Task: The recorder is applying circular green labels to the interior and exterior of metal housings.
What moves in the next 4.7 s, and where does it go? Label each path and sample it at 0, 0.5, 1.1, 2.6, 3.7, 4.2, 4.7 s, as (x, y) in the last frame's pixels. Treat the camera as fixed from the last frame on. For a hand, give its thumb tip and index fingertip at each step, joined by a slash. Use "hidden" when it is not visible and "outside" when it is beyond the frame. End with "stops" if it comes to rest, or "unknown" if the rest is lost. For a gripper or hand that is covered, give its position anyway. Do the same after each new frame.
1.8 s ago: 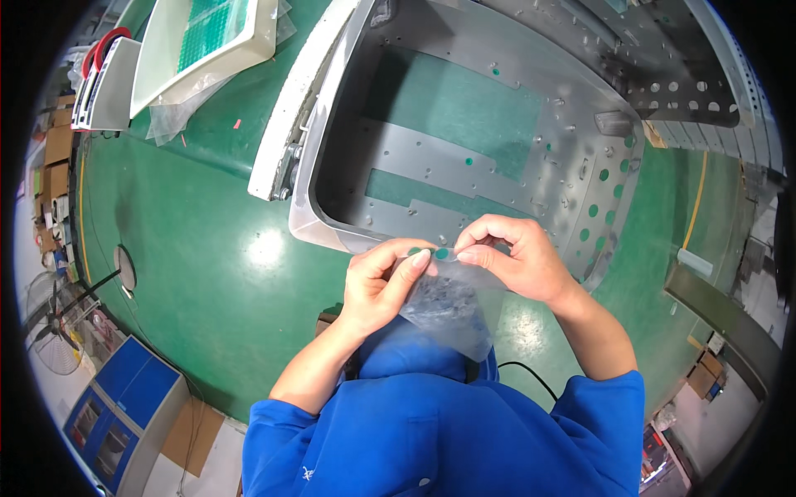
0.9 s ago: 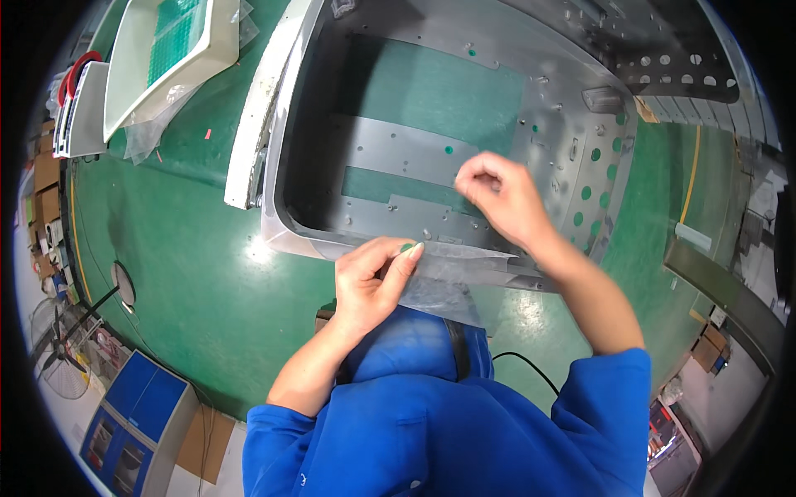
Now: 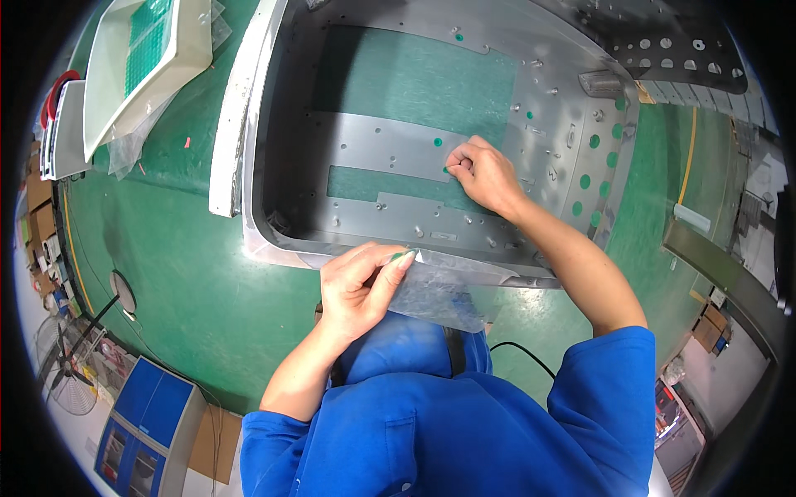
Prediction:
clear plastic backing sheet: (445, 287) (445, 287) (410, 295) (419, 303) (425, 301) (389, 295) (363, 275)
round green label: (397, 257) (396, 256) (368, 274) (382, 207) stops
left hand: (406, 258)/(408, 255) (406, 257)/(407, 253) (382, 273)/(385, 271) (383, 292)/(382, 295) (392, 289)/(391, 292) (349, 287)/(347, 287) (319, 249)/(330, 248)
right hand: (456, 170)/(456, 169) (453, 171)/(454, 165) (412, 280)/(411, 269) (394, 200)/(395, 198) (391, 204)/(391, 197) (383, 178)/(382, 163) (341, 250)/(338, 241)

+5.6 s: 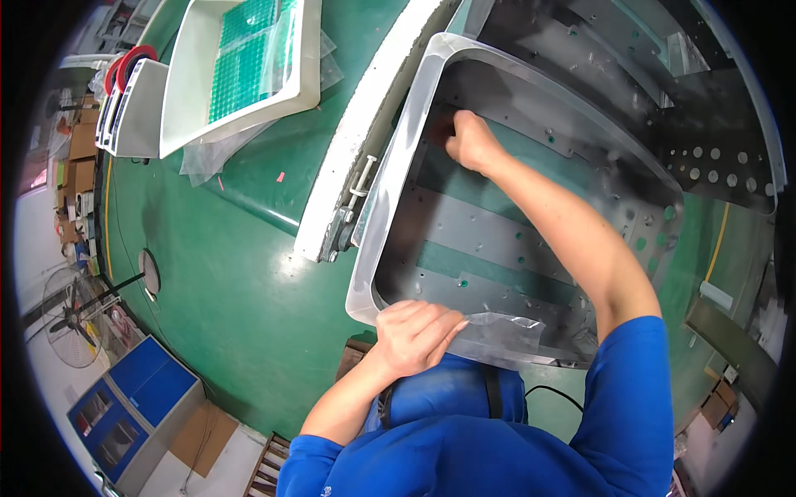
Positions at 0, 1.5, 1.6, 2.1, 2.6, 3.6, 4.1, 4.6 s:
gray metal housing: (512, 211) (512, 211) (512, 211) (512, 211) (512, 211) (513, 312) (592, 164) (519, 223)
clear plastic backing sheet: (498, 338) (500, 338) (500, 338) (500, 338) (499, 338) (315, 372) (365, 222) (393, 271)
left hand: (460, 322)/(457, 318) (459, 331)/(459, 325) (458, 331)/(459, 324) (458, 330)/(459, 324) (457, 329)/(457, 323) (253, 359)/(260, 357) (312, 75)/(330, 45) (360, 122)/(364, 128)
right hand: (444, 139)/(447, 136) (431, 137)/(433, 137) (433, 138)/(436, 137) (433, 140)/(435, 135) (451, 161)/(436, 143) (535, 432)/(554, 419) (707, 269)/(699, 243) (657, 233)/(638, 224)

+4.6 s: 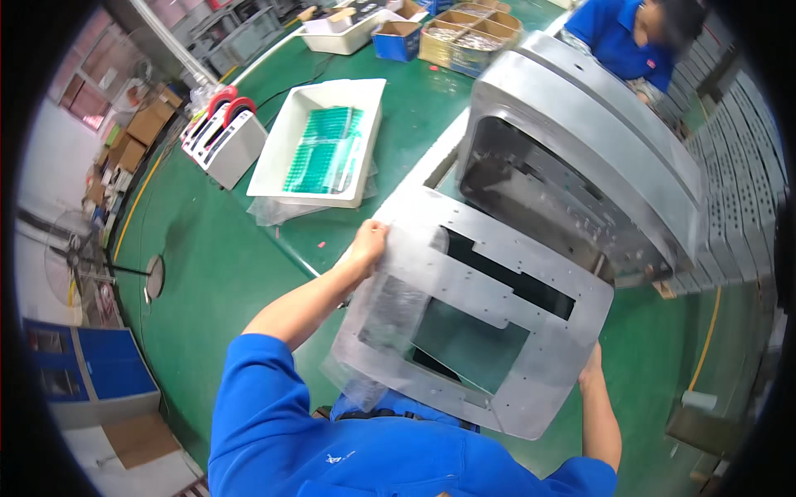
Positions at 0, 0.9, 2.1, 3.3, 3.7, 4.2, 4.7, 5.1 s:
gray metal housing: (473, 311) (490, 303) stops
clear plastic backing sheet: (379, 323) (267, 236) (255, 154) stops
sheet of green dot labels: (320, 149) (320, 149) (320, 149) (323, 165) (318, 163) (327, 167) stops
left hand: (384, 224)/(385, 229) (240, 227)/(242, 229) (291, 182)/(293, 160) (326, 184)/(334, 160) (324, 167)/(322, 144) (326, 172)/(332, 156) stops
right hand: (592, 328)/(576, 323) (288, 197)/(289, 181) (352, 145)/(374, 144) (360, 146)/(368, 148) (348, 134)/(351, 138) (355, 145)/(368, 147) (353, 142)/(363, 139) (355, 142)/(362, 138)

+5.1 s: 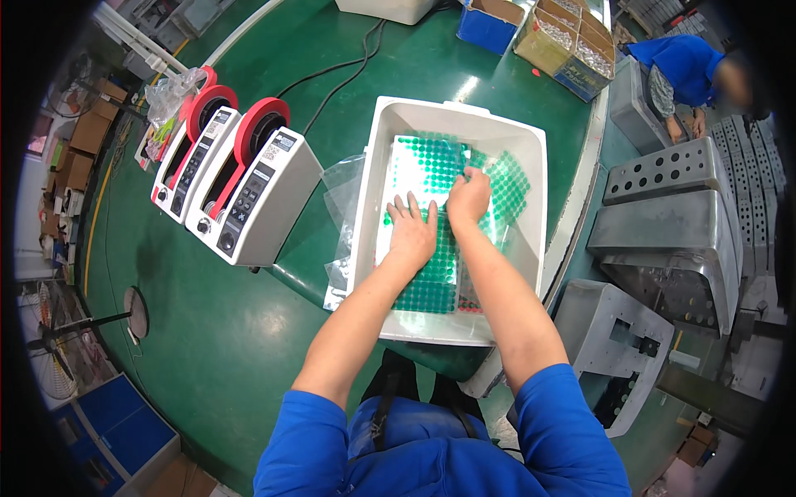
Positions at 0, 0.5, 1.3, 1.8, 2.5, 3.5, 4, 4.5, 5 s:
sheet of green dot labels: (428, 217) (428, 213) (720, 251) (659, 488) outside (636, 441) (642, 418) (636, 401) (624, 387)
round green label: hidden hidden hidden hidden hidden hidden hidden (628, 371) (627, 321)
left hand: (428, 228)/(430, 202) (431, 234)/(451, 211) (471, 244)/(461, 189) (613, 440)/(608, 436) (595, 476)/(608, 481) (617, 416)/(618, 410) (626, 389)/(617, 392) (617, 374)/(607, 378) (606, 361)/(590, 372)
right hand: (460, 177)/(469, 171) (460, 161)/(466, 158) (714, 249)/(718, 251) (638, 476)/(656, 481) (619, 477)/(626, 472) (634, 421)/(631, 414) (639, 391)/(638, 385) (632, 374)/(634, 371) (630, 323)/(631, 321)

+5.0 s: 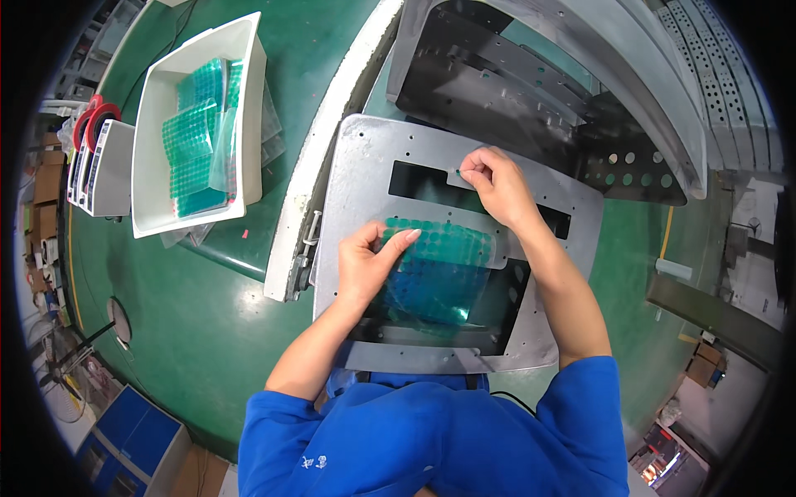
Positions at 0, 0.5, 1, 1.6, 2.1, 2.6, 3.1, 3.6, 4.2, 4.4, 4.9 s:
sheet of green dot labels: (435, 273) (433, 271) (435, 270) (439, 315) (450, 319) (449, 318) (451, 318) (452, 316) (449, 328) (439, 366) (416, 388)
round green label: hidden hidden hidden hidden (503, 238) (491, 227) (491, 228) (490, 226) (486, 226) (499, 232) (499, 232)
left hand: (412, 233)/(389, 254) (412, 233)/(386, 255) (412, 232)/(402, 245) (416, 284)/(390, 298) (430, 278)/(411, 293) (428, 278)/(408, 295) (430, 278)/(414, 291) (431, 276)/(415, 291) (421, 293)/(402, 308) (407, 342)/(389, 351) (402, 351)/(392, 350)
right hand: (467, 174)/(469, 171) (464, 170)/(464, 170) (461, 171)/(465, 167) (467, 283)/(466, 272) (505, 241)/(507, 239) (499, 228)/(499, 227) (500, 227)/(499, 229) (499, 227)/(499, 227) (492, 227)/(503, 217) (479, 323)/(479, 306) (454, 346)/(459, 343)

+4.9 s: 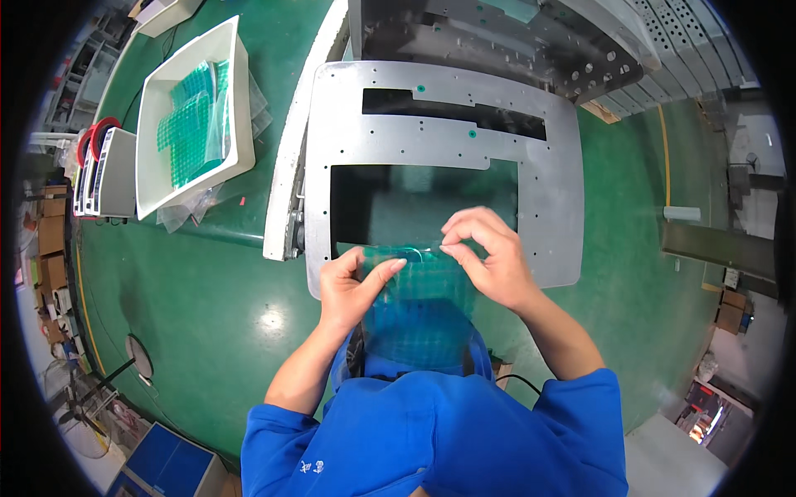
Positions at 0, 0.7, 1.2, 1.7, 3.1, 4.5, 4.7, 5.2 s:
sheet of green dot labels: (419, 302) (421, 292) (424, 290) (422, 291) (445, 304) (445, 305) (435, 307) (388, 333)
round green label: (442, 246) (457, 157) stops
left hand: (397, 261)/(387, 263) (398, 254)/(385, 266) (400, 253)/(380, 271) (390, 260)/(382, 264) (433, 257)/(426, 254) (432, 258)/(422, 259) (415, 263)/(408, 260) (365, 301)/(362, 295)
right hand: (451, 242)/(455, 237) (463, 156)/(463, 158) (462, 156)/(466, 157) (461, 160)/(465, 152) (535, 219)/(535, 217) (530, 216)/(540, 212) (530, 209)/(539, 202) (441, 296)/(436, 285)

